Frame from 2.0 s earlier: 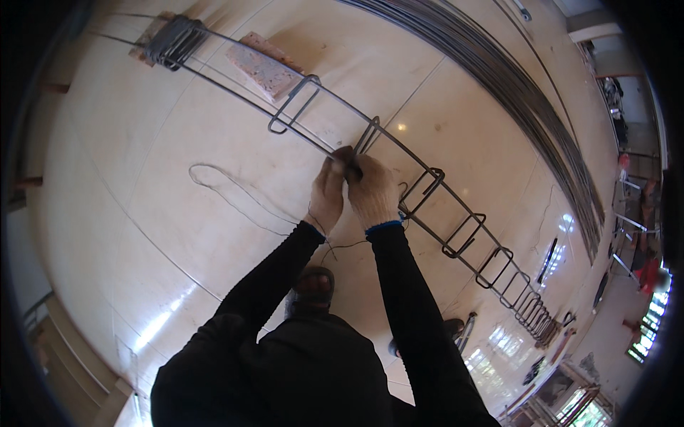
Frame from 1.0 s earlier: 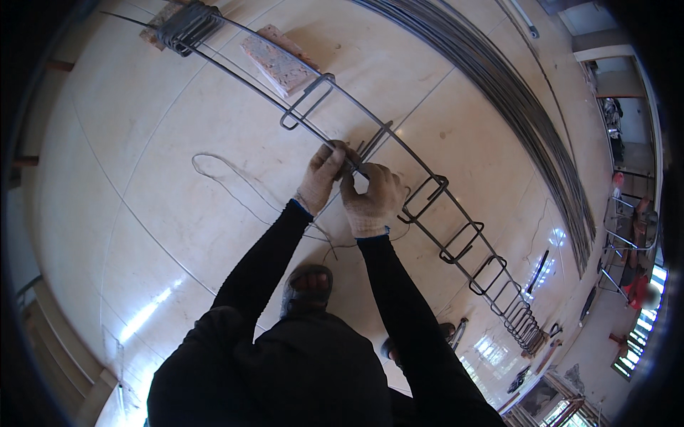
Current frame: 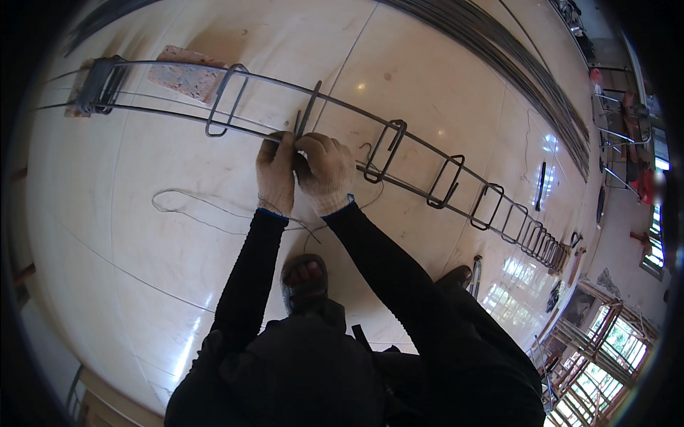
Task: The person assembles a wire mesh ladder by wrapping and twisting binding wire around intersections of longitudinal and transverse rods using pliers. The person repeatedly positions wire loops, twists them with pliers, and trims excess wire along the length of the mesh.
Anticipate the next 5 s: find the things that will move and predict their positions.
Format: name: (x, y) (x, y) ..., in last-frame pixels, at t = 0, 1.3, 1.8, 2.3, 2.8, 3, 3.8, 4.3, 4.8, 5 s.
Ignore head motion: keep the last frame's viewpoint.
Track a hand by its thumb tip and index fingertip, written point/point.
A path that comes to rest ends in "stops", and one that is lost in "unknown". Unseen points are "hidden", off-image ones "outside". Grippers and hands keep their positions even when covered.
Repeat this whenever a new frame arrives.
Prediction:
rectangular steel stirrup: (226, 100) (226, 100) (226, 100) (226, 100) (209, 97) (213, 96) (195, 107) stops
ladder-shaped rebar frame: (351, 135) (351, 135) (351, 135) (351, 135) (351, 135) (351, 135) (344, 136) (323, 144) (321, 144) (327, 142)
left hand: (284, 136)/(293, 135) (369, 189)/(372, 175) (368, 183)/(377, 170) (271, 148)/(235, 142) (202, 114)/(197, 119) (204, 115)/(193, 123) (264, 99)/(272, 74) (232, 116)/(260, 64) (230, 117)/(259, 68) (228, 105)/(260, 70)
right hand: (295, 155)/(298, 146) (380, 188)/(386, 173) (370, 183)/(381, 175) (348, 188)/(361, 172) (323, 171)/(327, 151) (314, 161)/(322, 141) (210, 53)/(244, 55) (203, 54)/(232, 62) (202, 52)/(214, 71) (205, 58)/(221, 71)

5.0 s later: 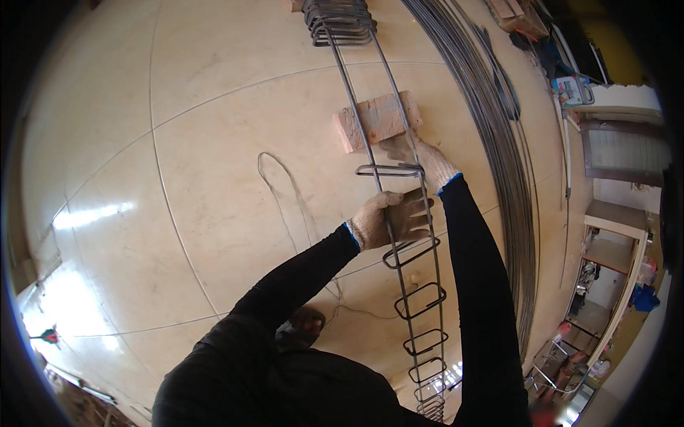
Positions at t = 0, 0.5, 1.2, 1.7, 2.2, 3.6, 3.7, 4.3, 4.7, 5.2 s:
red clay brick: (377, 121) (374, 116) (372, 111) (371, 114) (375, 113) (340, 55) stops
rectangular steel stirrup: (389, 171) (389, 171) (389, 171) (389, 171) (389, 171) (401, 168) (401, 168) (395, 147) stops
left hand: (399, 192)/(429, 192) (346, 157)/(318, 114) (353, 134)/(336, 100) (355, 132)/(334, 99) (356, 136)/(340, 101) (401, 166)/(392, 151) (399, 165)/(387, 152) (393, 148)/(392, 121) (384, 251)/(394, 240) (382, 253)/(394, 240)
right hand: (408, 129)/(394, 138) (380, 209)/(386, 208) (394, 205)/(391, 209) (391, 206)/(409, 200) (393, 215)/(426, 182) (329, 309)/(348, 291) (331, 312)/(350, 295) (353, 316)/(370, 307) (369, 321)/(379, 313) (426, 267)/(435, 260)

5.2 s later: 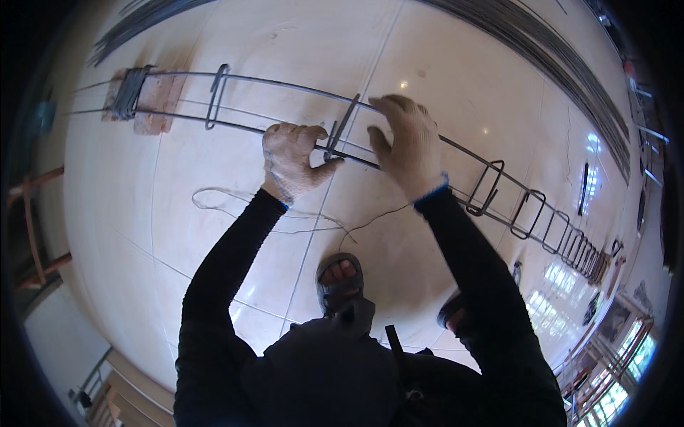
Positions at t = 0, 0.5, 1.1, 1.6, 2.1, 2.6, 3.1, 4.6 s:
rectangular steel stirrup: (342, 128) (329, 120) (329, 116) (337, 113) (334, 115) (338, 118) (327, 109) (317, 113)
left hand: (335, 157)/(323, 138) (336, 158)/(319, 139) (320, 163)/(319, 142) (321, 160)/(321, 144) (321, 157)/(318, 144) (326, 160)/(317, 146) (318, 156)/(315, 145) (303, 139)/(293, 144)
right hand: (379, 124)/(379, 108) (329, 100)/(343, 101) (329, 160)/(333, 142) (328, 159)/(333, 145) (330, 159)/(332, 145) (344, 141)/(342, 133) (308, 128)/(327, 129) (421, 186)/(432, 171)

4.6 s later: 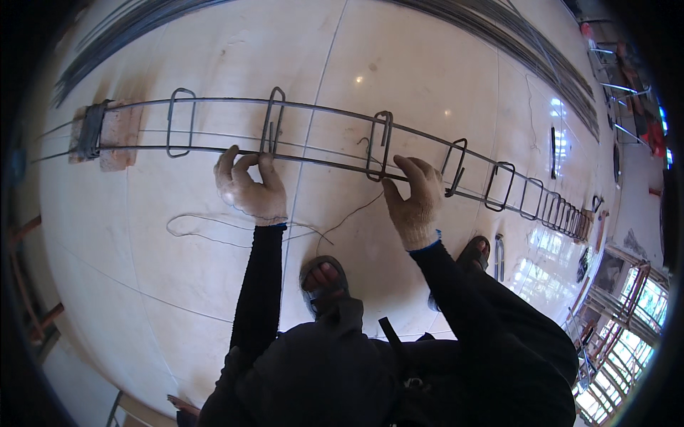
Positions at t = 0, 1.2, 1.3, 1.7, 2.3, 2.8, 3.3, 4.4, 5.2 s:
long-handled steel pincers: (499, 257) (499, 257) (499, 257) (499, 257) (499, 257) (499, 257) (499, 257) (499, 258) (485, 244)
rectangular steel stirrup: (378, 146) (381, 141) (377, 140) (378, 141) (372, 138) (369, 140) (370, 142) (358, 139) (368, 140)
thin strand of binding wire: (361, 207) (370, 201) (369, 201) (370, 200) (370, 199) (369, 200) (374, 193) (360, 210) (360, 210)
left hand: (263, 151)/(254, 157) (370, 183)/(368, 169) (367, 181)/(364, 167) (368, 180)/(363, 168) (367, 180)/(368, 170) (366, 179)/(368, 171) (370, 181)/(367, 168) (347, 194)/(337, 181) (378, 143)/(362, 141)
right hand: (386, 178)/(394, 161) (377, 183)/(380, 175) (377, 183)/(379, 176) (380, 184)/(384, 179) (375, 179)/(377, 167) (378, 184)/(384, 167) (401, 175)/(403, 167) (490, 264)/(499, 259) (486, 255)/(483, 247)

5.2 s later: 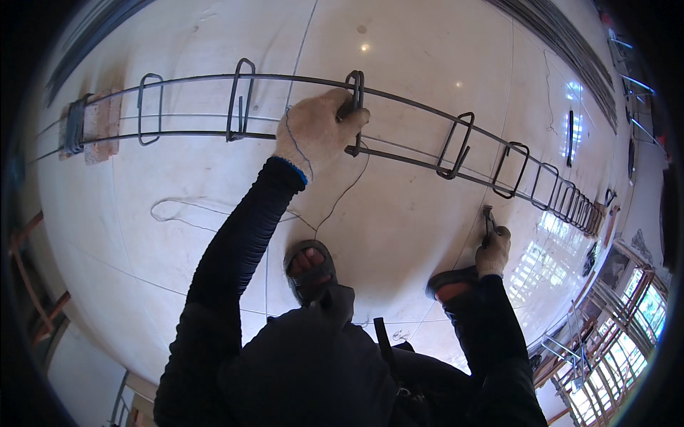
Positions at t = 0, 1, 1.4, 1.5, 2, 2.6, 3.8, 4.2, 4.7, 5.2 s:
long-handled steel pincers: (489, 228) (352, 203) (350, 201) (350, 203) (345, 208) (353, 209) (484, 241) (528, 268) (503, 238) (496, 231)
left hand: (363, 116)/(346, 113) (366, 110)/(363, 116) (368, 110)/(365, 119) (368, 110)/(363, 119) (370, 113)/(368, 119) (368, 112)/(367, 118) (386, 146)/(369, 129) (453, 149)/(435, 141) (427, 119)/(412, 123) (381, 103)/(384, 109)
right hand: (490, 242)/(487, 232) (353, 230)/(346, 208) (352, 223)/(349, 206) (350, 222)/(347, 209) (344, 213)/(337, 213) (359, 205)/(369, 211) (491, 267)/(474, 238) (522, 279)/(516, 261) (495, 251)/(495, 239) (486, 247)/(493, 234)

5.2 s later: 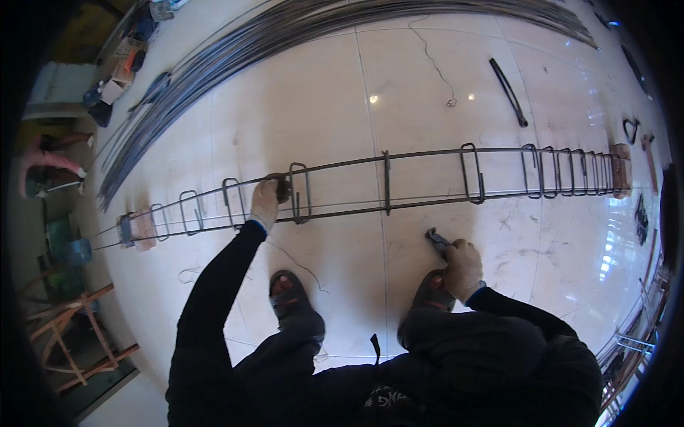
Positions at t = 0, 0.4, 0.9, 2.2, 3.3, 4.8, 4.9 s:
long-handled steel pincers: (445, 249) (450, 252) (465, 252) (465, 252) (442, 257) (454, 228) (454, 227)
left hand: (270, 181)/(282, 182) (278, 189)/(276, 196) (275, 192)/(265, 187) (279, 208)/(278, 211) (446, 216)/(438, 191) (458, 182)/(444, 183) (457, 181)/(444, 183)
right hand: (441, 270)/(444, 252) (451, 269)/(451, 257) (425, 226)/(417, 216) (260, 190)/(265, 180) (449, 265)/(452, 263) (453, 248)/(451, 234) (452, 249)/(450, 235)

